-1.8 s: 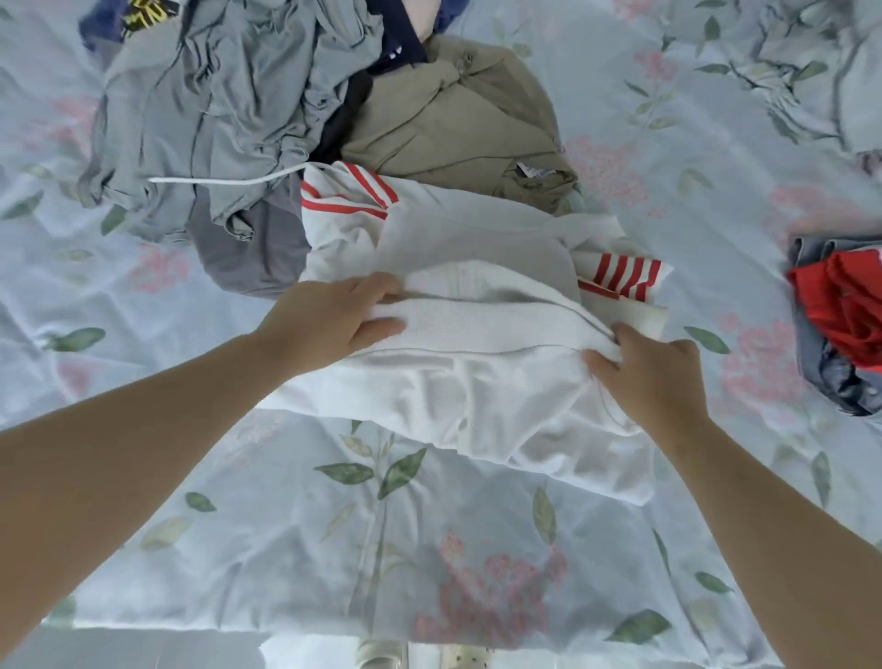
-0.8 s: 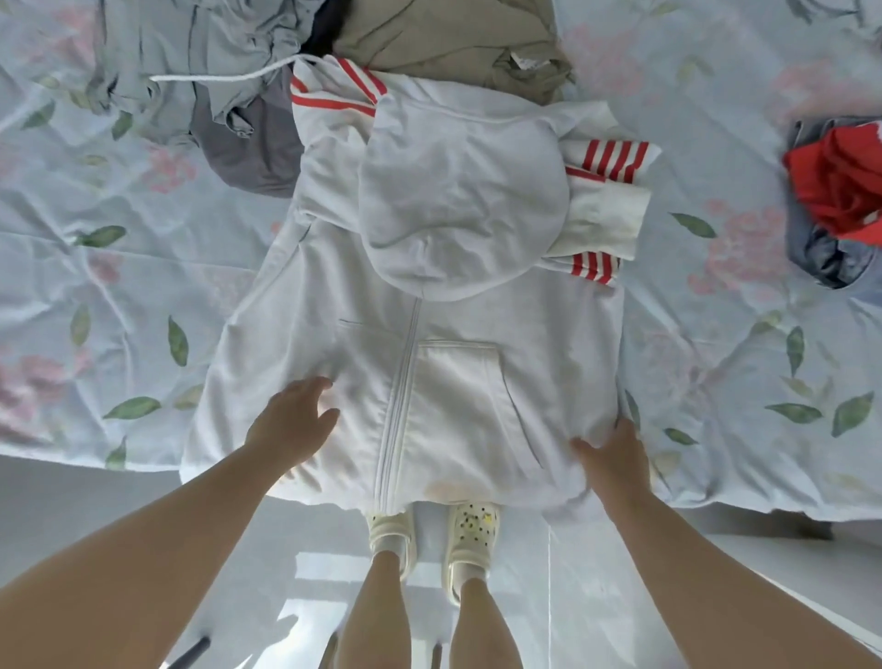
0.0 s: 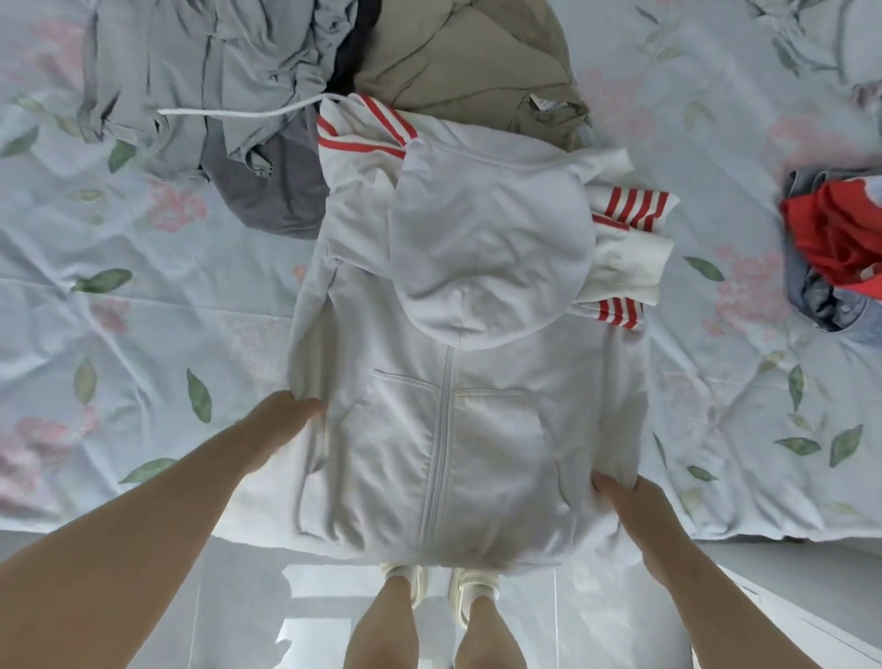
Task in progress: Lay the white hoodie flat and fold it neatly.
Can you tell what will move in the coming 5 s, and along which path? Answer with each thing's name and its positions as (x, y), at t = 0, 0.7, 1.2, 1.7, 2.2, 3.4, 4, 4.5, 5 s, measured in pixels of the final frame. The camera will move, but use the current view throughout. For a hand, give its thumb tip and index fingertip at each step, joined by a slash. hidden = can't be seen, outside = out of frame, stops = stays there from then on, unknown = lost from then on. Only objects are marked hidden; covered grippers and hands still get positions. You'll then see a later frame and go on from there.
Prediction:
white hoodie with red stripes: (462, 345) (515, 231) (534, 216) (534, 191) (528, 186) (523, 207) (556, 185) (709, 103) (621, 303)
left hand: (327, 405)/(310, 415) (375, 246)/(349, 219) (374, 184)/(385, 184) (394, 148)/(387, 80) (473, 130)/(464, 131) (504, 195)/(488, 179) (525, 162)/(517, 156) (566, 32)/(576, 59) (529, 362)/(493, 362)
right hand: (591, 474)/(591, 482) (628, 288)/(639, 284) (646, 207)/(651, 215) (632, 193)/(667, 155) (602, 169)/(613, 161) (506, 310)/(490, 340) (603, 273)/(593, 256) (822, 94)/(780, 83) (657, 363)/(652, 363)

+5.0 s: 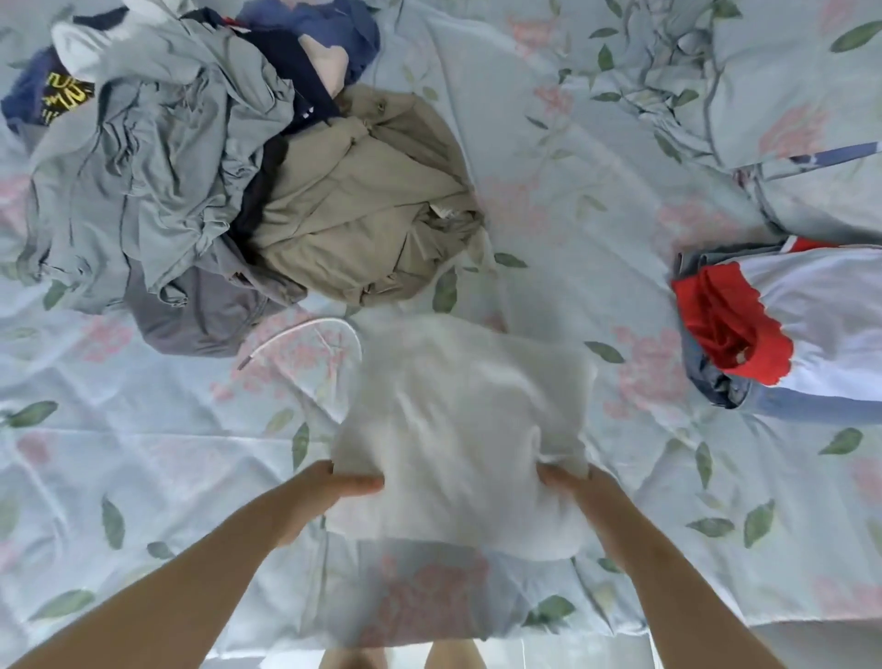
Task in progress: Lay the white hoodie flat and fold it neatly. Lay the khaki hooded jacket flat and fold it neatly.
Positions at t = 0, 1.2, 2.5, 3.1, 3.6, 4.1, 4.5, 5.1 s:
white hoodie with red stripes: (462, 435) (445, 464) (705, 325) (718, 338) (785, 308) stops
khaki hooded jacket: (369, 200) (369, 200) (369, 200) (369, 200) (369, 200) (372, 200) (367, 192) (335, 304)
left hand: (391, 490)/(382, 476) (410, 442)/(401, 441) (879, 361)/(862, 305) (821, 373)/(825, 327) (502, 364)/(504, 329) (357, 291)/(345, 269) (327, 247)/(327, 254) unknown
right hand: (534, 469)/(536, 466) (528, 457)/(536, 467) outside (852, 369)/outside (583, 355)/(585, 328) (429, 354)/(424, 340) (430, 338)/(431, 322) (242, 149)/outside

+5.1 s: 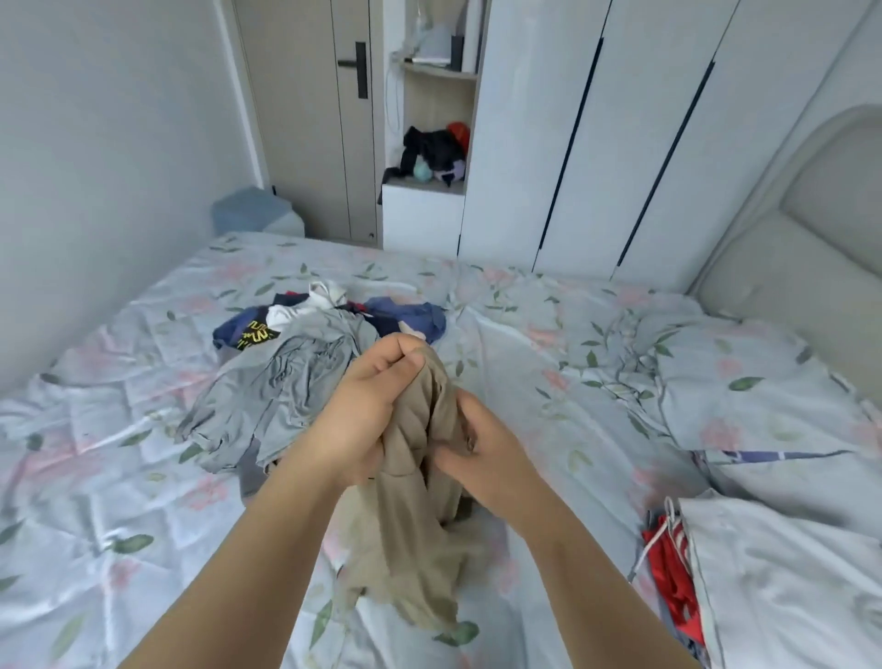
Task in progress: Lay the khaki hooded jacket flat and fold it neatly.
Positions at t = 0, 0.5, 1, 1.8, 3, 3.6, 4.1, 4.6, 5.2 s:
khaki hooded jacket: (411, 497) (444, 579) (460, 550) (447, 567) (429, 544) (469, 560) (426, 539) (465, 515) (437, 503)
left hand: (420, 354)/(431, 369) (463, 433)/(444, 449) (391, 414)/(415, 424) (382, 496)/(395, 509) (422, 384)/(442, 395) (470, 497)/(470, 472) (485, 416)/(491, 413) (409, 426)/(403, 442) (443, 334)/(450, 329)
right hand: (424, 446)/(418, 403) (530, 498)/(511, 488) (568, 453)/(549, 442) (540, 513)/(521, 510) (422, 549)/(432, 526) (539, 395)/(527, 390) (451, 477)/(453, 420) (567, 401)/(580, 418) (456, 439)/(456, 424)

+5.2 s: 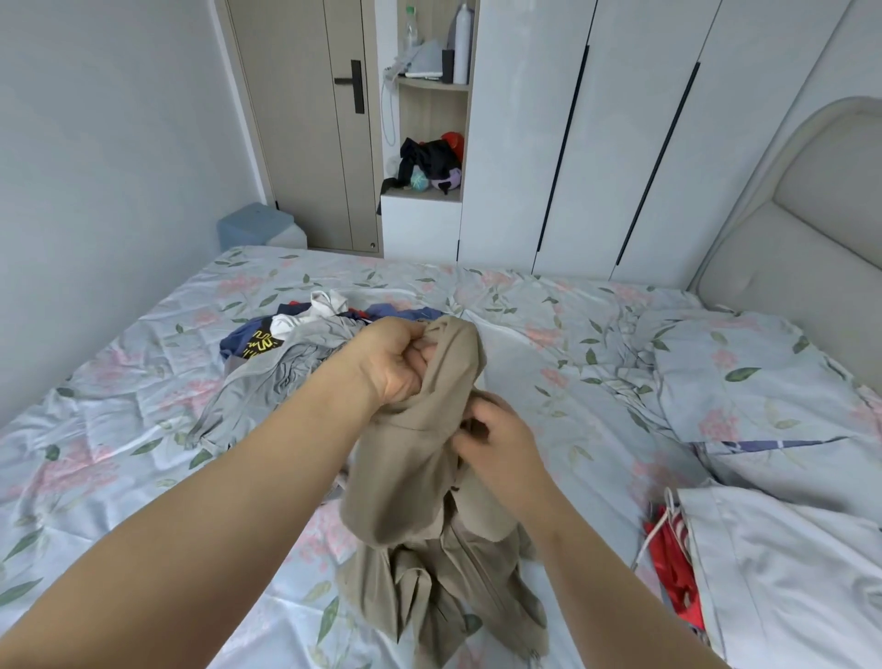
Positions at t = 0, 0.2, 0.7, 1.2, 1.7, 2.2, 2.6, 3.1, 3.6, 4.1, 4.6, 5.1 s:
khaki hooded jacket: (434, 497) (447, 496) (468, 493) (445, 462) (457, 499) (462, 475) (438, 490) (448, 464) (470, 441) (350, 556) (367, 655) (440, 592)
left hand: (429, 330)/(433, 325) (408, 337)/(414, 330) (467, 393)/(464, 409) (399, 244)/(417, 259) (449, 447)/(455, 433) (422, 398)/(434, 425) (389, 349)/(402, 371) (374, 334)/(380, 341) (329, 264)/(329, 236) (105, 134)/(103, 133) (227, 319)/(244, 324) (373, 456)/(393, 450)
right hand: (443, 429)/(443, 415) (498, 390)/(498, 401) (536, 326)/(535, 336) (483, 385)/(472, 385) (562, 330)/(518, 331) (524, 358)/(482, 364) (507, 400)/(504, 404) (538, 335)/(535, 337) (639, 269)/(641, 266) (710, 190)/(679, 242) (645, 363)/(625, 365) (535, 481)/(526, 484)

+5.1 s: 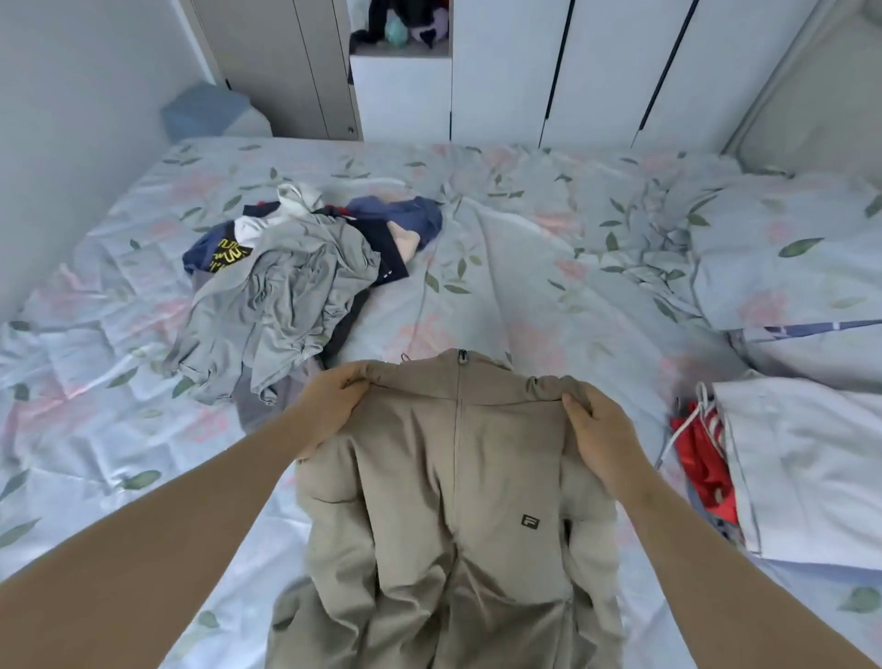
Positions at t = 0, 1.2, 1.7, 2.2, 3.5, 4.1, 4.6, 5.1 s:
khaki hooded jacket: (455, 524) (459, 387) (458, 441) (467, 460) (485, 503) (483, 493) (468, 494) (471, 505)
left hand: (363, 379)/(386, 370) (434, 302)/(405, 276) (476, 439)/(469, 410) (465, 495)/(479, 457) (463, 621)/(469, 573) (350, 548)/(342, 546) (330, 435)/(316, 412) (374, 637)/(357, 566)
right hand: (563, 394)/(551, 398) (503, 305)/(528, 290) (554, 459)/(570, 457) (664, 498)/(661, 495) (591, 661)/(607, 665) (444, 559)/(458, 530) (427, 560)/(453, 541) (430, 612)/(446, 583)

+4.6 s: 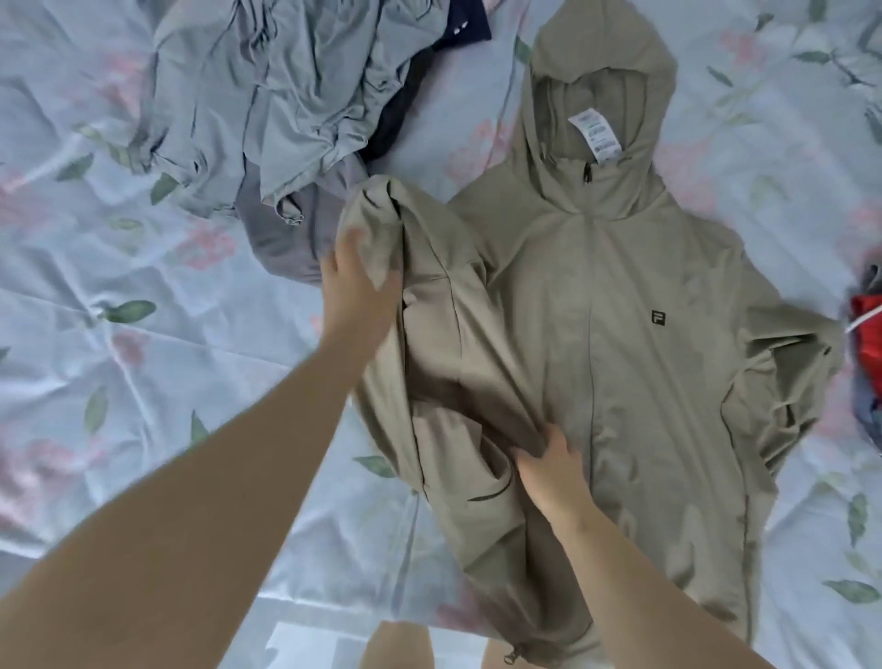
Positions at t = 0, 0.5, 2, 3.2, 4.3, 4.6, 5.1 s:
khaki hooded jacket: (586, 372) (582, 385) (588, 434) (582, 338) (600, 389) (594, 411) (574, 381)
left hand: (390, 275)/(366, 239) (451, 524)/(424, 440) (414, 593)/(412, 578) (490, 440)/(504, 416) (495, 580)/(492, 571) (490, 572)/(494, 577) (369, 399)/(344, 399)
right hand: (512, 442)/(539, 420) (518, 501)/(533, 468) (677, 637)/(685, 636) (655, 432)/(672, 375) (677, 654)/(699, 661) (609, 621)/(595, 607) (492, 450)/(489, 444)

